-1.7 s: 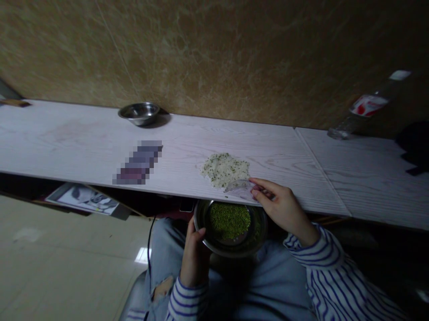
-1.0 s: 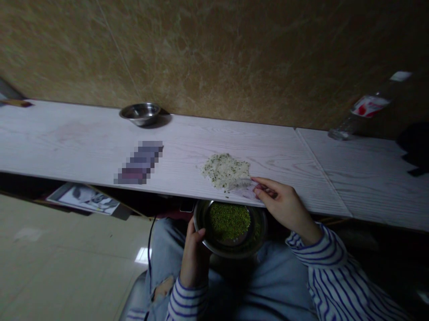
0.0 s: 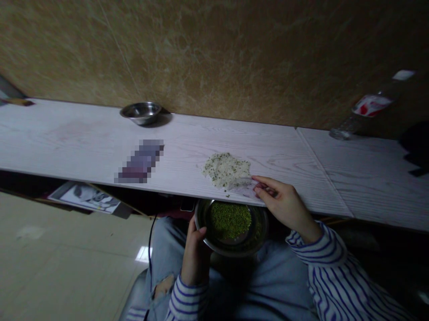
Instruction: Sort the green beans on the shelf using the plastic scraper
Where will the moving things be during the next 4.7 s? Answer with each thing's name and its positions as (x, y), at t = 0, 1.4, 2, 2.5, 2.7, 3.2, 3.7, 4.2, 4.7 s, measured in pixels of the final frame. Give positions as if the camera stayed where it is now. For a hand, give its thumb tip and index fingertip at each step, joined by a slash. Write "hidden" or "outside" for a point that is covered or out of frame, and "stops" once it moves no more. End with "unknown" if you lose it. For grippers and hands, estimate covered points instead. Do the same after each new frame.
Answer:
steel bowl of green beans: (232, 227) (229, 226) (231, 228) (231, 236) (230, 240) (237, 240) (240, 240) stops
clear plastic scraper: (243, 186) (243, 183) (239, 186) (245, 190) (261, 188) (271, 182) (258, 189) (243, 169) (260, 156)
left hand: (205, 224)/(204, 208) (202, 225)/(201, 208) (203, 226)/(203, 208) (199, 235)/(200, 213) (201, 242)/(201, 219) (209, 241)/(208, 220) (211, 239)/(210, 218) (213, 238)/(212, 218) (215, 238)/(213, 217)
right hand: (256, 187)/(248, 178) (256, 184)/(249, 175) (251, 186)/(243, 177) (259, 192)/(250, 183) (272, 190)/(265, 179) (282, 185)/(279, 176) (271, 189)/(263, 181) (254, 169)/(246, 162) (268, 158)/(265, 149)

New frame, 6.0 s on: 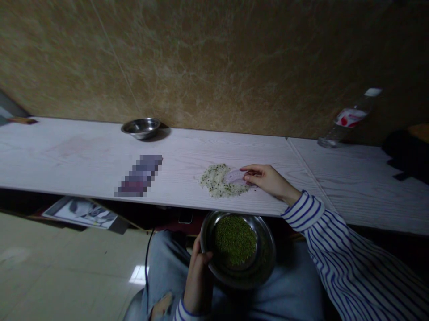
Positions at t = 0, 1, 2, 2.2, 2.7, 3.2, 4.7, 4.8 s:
clear plastic scraper: (236, 177) (238, 182) (256, 190) (258, 194) (253, 198) (247, 201) (243, 196) (245, 195)
right hand: (243, 178)/(237, 172) (245, 182)/(238, 176) (265, 190)/(259, 182) (269, 194)/(262, 186) (263, 199)/(256, 190) (258, 201)/(250, 193) (255, 196)/(247, 187) (255, 194)/(247, 186)

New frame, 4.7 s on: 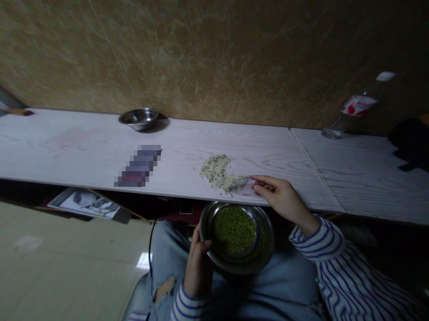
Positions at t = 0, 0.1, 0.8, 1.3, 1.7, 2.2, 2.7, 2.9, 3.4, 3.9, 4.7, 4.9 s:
steel bowl of green beans: (237, 236) (237, 237) (237, 236) (232, 237) (229, 235) (225, 231) (226, 230) (226, 229) (225, 229) stops
left hand: (210, 239)/(209, 217) (210, 238)/(209, 216) (209, 238)/(208, 216) (204, 237)/(204, 215) (199, 231)/(201, 212) (196, 226)/(199, 210) stops
right hand: (255, 186)/(247, 178) (255, 185)/(248, 177) (255, 184)/(248, 176) (258, 187)/(250, 179) (258, 189)/(250, 181) (258, 190)/(249, 183) (259, 192)/(251, 185) (257, 191)/(250, 185) (256, 192)/(248, 185) (255, 194)/(248, 187) (256, 193)/(249, 185) (257, 189)/(251, 182)

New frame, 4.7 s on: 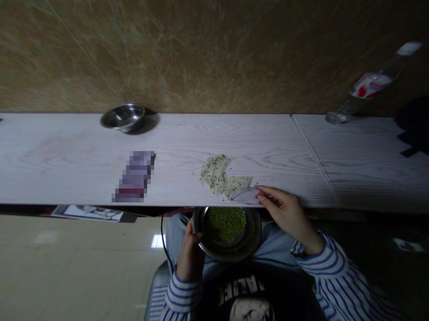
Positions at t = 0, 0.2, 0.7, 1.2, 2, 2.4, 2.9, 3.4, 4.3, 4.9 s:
steel bowl of green beans: (227, 232) (226, 232) (226, 232) (227, 232) (226, 232) (226, 232) (226, 232) (225, 232) (218, 233) (214, 232)
clear plastic scraper: (247, 195) (248, 191) (245, 193) (248, 194) (249, 192) (244, 195) (244, 195) (238, 195) (225, 195) (235, 184)
left hand: (201, 230)/(202, 213) (201, 231)/(202, 212) (201, 231)/(201, 212) (201, 231)/(202, 212) (201, 232)/(201, 212) (201, 232)/(201, 212) (200, 233)/(201, 213) (198, 234)/(199, 213) (192, 234)/(192, 214) (189, 235)/(189, 214)
right hand: (258, 196)/(250, 187) (259, 192)/(252, 183) (257, 194)/(250, 185) (260, 195)/(253, 186) (262, 193)/(255, 184) (256, 195)/(249, 186) (257, 196)/(250, 187) (250, 195)/(243, 186) (239, 197)/(231, 187) (246, 188)/(241, 178)

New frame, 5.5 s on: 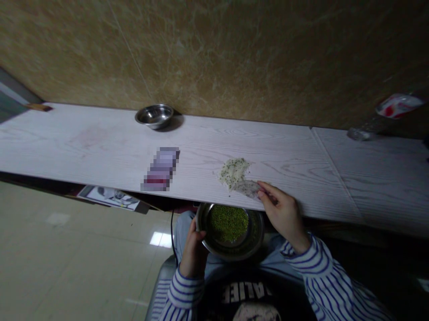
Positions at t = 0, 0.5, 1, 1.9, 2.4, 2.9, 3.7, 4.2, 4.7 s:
steel bowl of green beans: (230, 231) (231, 231) (238, 235) (251, 236) stops
clear plastic scraper: (249, 189) (243, 199) (253, 187) (290, 184) (286, 196) (284, 193) (268, 205) (275, 196) (274, 191)
left hand: (205, 229)/(205, 209) (207, 231)/(205, 209) (213, 234)/(212, 213) (227, 228)/(226, 210) stops
right hand: (259, 192)/(253, 183) (257, 200)/(251, 191) (265, 187)/(256, 181) (301, 189)/(298, 182) (299, 200)/(294, 192) (299, 196)/(293, 188) (283, 206)/(275, 198) (287, 199)/(281, 191) (286, 195)/(279, 186)

